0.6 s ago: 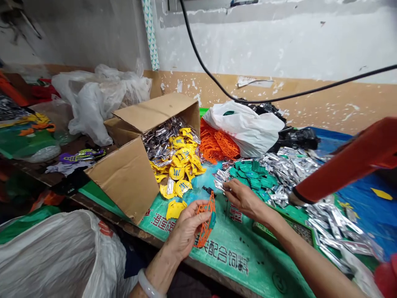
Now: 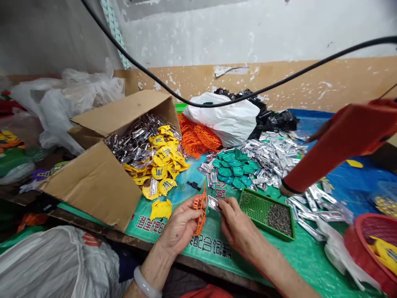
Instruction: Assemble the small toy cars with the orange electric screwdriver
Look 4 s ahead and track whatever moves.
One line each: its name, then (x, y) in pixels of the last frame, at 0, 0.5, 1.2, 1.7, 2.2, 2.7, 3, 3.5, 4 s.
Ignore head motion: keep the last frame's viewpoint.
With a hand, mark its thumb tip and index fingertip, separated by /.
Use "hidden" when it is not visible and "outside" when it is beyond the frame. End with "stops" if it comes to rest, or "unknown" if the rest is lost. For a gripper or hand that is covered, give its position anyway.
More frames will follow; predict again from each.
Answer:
orange toy car frame with teal roof: (200, 211) (207, 214) (226, 215) (230, 215) (227, 215) (227, 215) (228, 218) (233, 218) (233, 214)
silver toy car side piece: (213, 203) (218, 221) (225, 237) hidden hidden hidden hidden hidden (239, 235)
left hand: (204, 212)/(205, 199) (211, 217)/(213, 206) (220, 243)/(237, 232) (224, 238)/(239, 228) (223, 242)/(240, 227) (227, 239)/(241, 232) (223, 238)/(236, 238) (216, 230)/(221, 227) (224, 231)/(224, 224)
right hand: (224, 217)/(214, 207) (226, 223)/(231, 229) (234, 237)/(232, 238) (246, 237)/(238, 236) (245, 236)/(236, 234) (242, 234)/(234, 231) (239, 235)/(233, 236) (244, 241)/(239, 236) (240, 238)/(236, 232)

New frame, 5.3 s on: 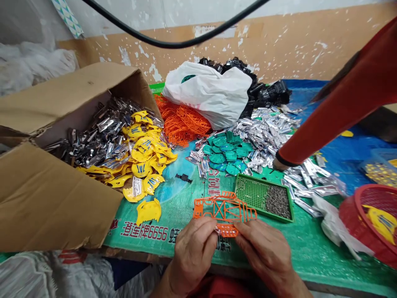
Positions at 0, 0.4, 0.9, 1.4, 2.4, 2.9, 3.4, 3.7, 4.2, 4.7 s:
orange electric screwdriver: (344, 99) (344, 99) (344, 99) (344, 99) (299, 128) (303, 132) (301, 132) (299, 133) (356, 108) hidden
orange toy car frame with teal roof: (224, 213) (223, 213) (224, 221) (213, 224) (216, 225) (216, 227) (217, 226) (218, 225) (216, 224) (221, 205)
silver toy car side piece: (225, 234) (227, 232) (224, 236) (222, 228) (217, 213) (219, 213) (220, 213) (221, 212) (219, 209) (223, 208)
left hand: (212, 233)/(220, 226) (213, 229)/(224, 228) (221, 236)/(227, 250) (220, 233)/(222, 242) (225, 216)/(222, 219) (229, 217)/(227, 218) (228, 217)/(223, 220) (228, 215)/(222, 219) (227, 213)/(224, 214) (229, 214)/(227, 215)
right hand: (237, 231)/(230, 229) (234, 231)/(230, 230) (224, 235)/(225, 240) (216, 226)/(211, 222) (252, 150)/(263, 146) (253, 151)/(263, 151) (252, 151)/(262, 151) (249, 152)/(260, 153) (272, 140)/(279, 144) (268, 160)/(270, 159)

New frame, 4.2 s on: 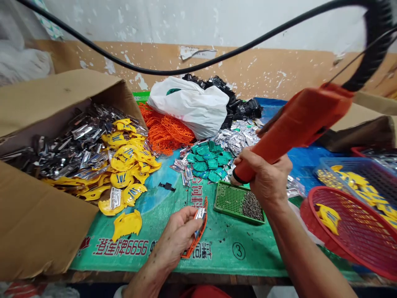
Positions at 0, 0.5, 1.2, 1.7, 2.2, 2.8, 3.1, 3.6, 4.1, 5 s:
orange electric screwdriver: (290, 131) (287, 148) (273, 153) (271, 154) (278, 157) (280, 165) hidden (279, 167) (273, 171) (268, 172)
orange toy car frame with teal roof: (197, 231) (202, 212) (202, 212) (202, 211) (194, 204) (201, 210) (199, 241) stops
left hand: (207, 219)/(205, 221) (209, 220)/(208, 221) (209, 219)/(210, 224) (207, 218)/(208, 223) (198, 213)/(204, 219) (204, 216)/(206, 219) (210, 220)/(206, 223) stops
right hand: (241, 151)/(248, 155) (233, 169)/(237, 168) (210, 182)/(224, 176) (209, 184)/(223, 190) (207, 186)/(221, 189) (215, 187)/(227, 190) (219, 186)/(229, 190) (219, 190)/(229, 189) (219, 194)/(230, 189) (219, 195)/(229, 191)

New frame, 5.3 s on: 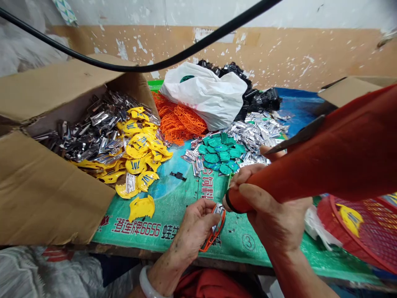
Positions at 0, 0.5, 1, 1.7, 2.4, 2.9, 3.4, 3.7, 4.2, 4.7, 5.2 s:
orange electric screwdriver: (323, 157) (319, 160) (337, 99) (289, 136) (290, 138) (289, 138) (290, 138) (322, 131) (327, 128) (323, 142) (312, 143)
orange toy car frame with teal roof: (214, 229) (215, 232) (214, 218) (212, 208) (213, 207) (212, 208) (204, 206) (203, 204) (209, 205) (210, 195) (214, 200)
silver toy car side piece: (218, 212) (219, 216) (216, 211) (212, 204) (212, 204) (212, 205) (206, 205) (205, 204) (208, 206) hidden hidden
left hand: (225, 215)/(221, 211) (226, 218)/(224, 213) (219, 214)/(214, 205) (213, 211)/(216, 205) (213, 211)/(216, 207) (212, 211)/(215, 207) (210, 214)/(207, 207) (208, 213)/(207, 217) (211, 214)/(213, 215) (215, 208)/(225, 197) (220, 214)/(225, 211)
right hand: (238, 185)/(249, 182) (234, 189)/(246, 188) (271, 137)/(278, 134) (249, 151)/(256, 153) (247, 152)/(253, 153) (246, 153)/(253, 154) (248, 153)/(254, 154) (261, 149)/(270, 148) (265, 150)/(277, 137) (288, 171)/(285, 147) (278, 178)/(271, 147)

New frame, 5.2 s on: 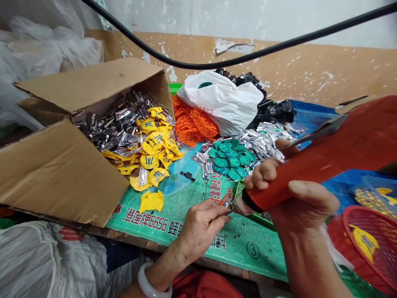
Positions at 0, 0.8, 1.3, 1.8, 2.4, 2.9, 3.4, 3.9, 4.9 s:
orange electric screwdriver: (332, 156) (334, 166) (333, 170) (332, 172) (346, 190) (325, 192) (315, 191) (317, 192) (328, 193)
orange toy car frame with teal roof: (222, 203) (228, 204) (226, 205) (222, 205) (222, 209) (223, 209) (223, 209) (225, 208) (223, 212)
silver toy car side piece: hidden (228, 204) (224, 207) (224, 214) (224, 213) (225, 212) (225, 212) (225, 212) (224, 217)
left hand: (227, 216)/(232, 214) (231, 214)/(235, 217) (231, 213)/(230, 199) (227, 218)/(223, 217) (223, 226)/(221, 232) (224, 223)/(218, 232) (225, 222)/(217, 231) (226, 220)/(218, 231) (226, 222)/(219, 234)
right hand: (295, 184)/(289, 155) (295, 189)/(297, 158) (282, 189)/(292, 147) (277, 193)/(291, 151) (340, 201)/(331, 149) (288, 204)/(298, 155) (275, 201)/(287, 155) (270, 203)/(284, 157) (244, 207)/(256, 185)

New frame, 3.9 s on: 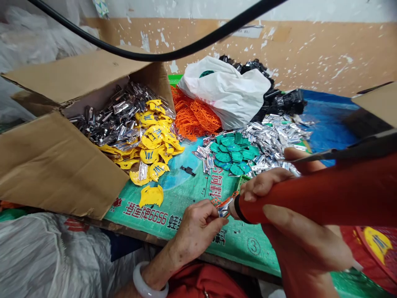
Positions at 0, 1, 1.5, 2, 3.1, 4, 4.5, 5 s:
orange electric screwdriver: (329, 192) (342, 193) (355, 163) (288, 162) stops
orange toy car frame with teal roof: (225, 204) (223, 208) (220, 202) (214, 191) (148, 226) (197, 206) (201, 205) (210, 203)
silver toy car side piece: (143, 171) (143, 171) (143, 171) (143, 171) hidden (205, 200) (213, 210) (217, 209)
left hand: (226, 216)/(217, 227) (226, 218)/(218, 230) (217, 210)/(220, 213) (203, 213)/(215, 202) (140, 208)/(156, 204) (195, 198)/(187, 193) (202, 206)/(197, 197) (186, 196)/(181, 181)
right hand: (273, 203)/(291, 151) (243, 205)/(257, 182) (287, 169)/(309, 155) (231, 196)/(235, 175) (137, 183)/(135, 177) (207, 211)/(208, 199) (216, 220)/(213, 199) (216, 217)/(214, 204)

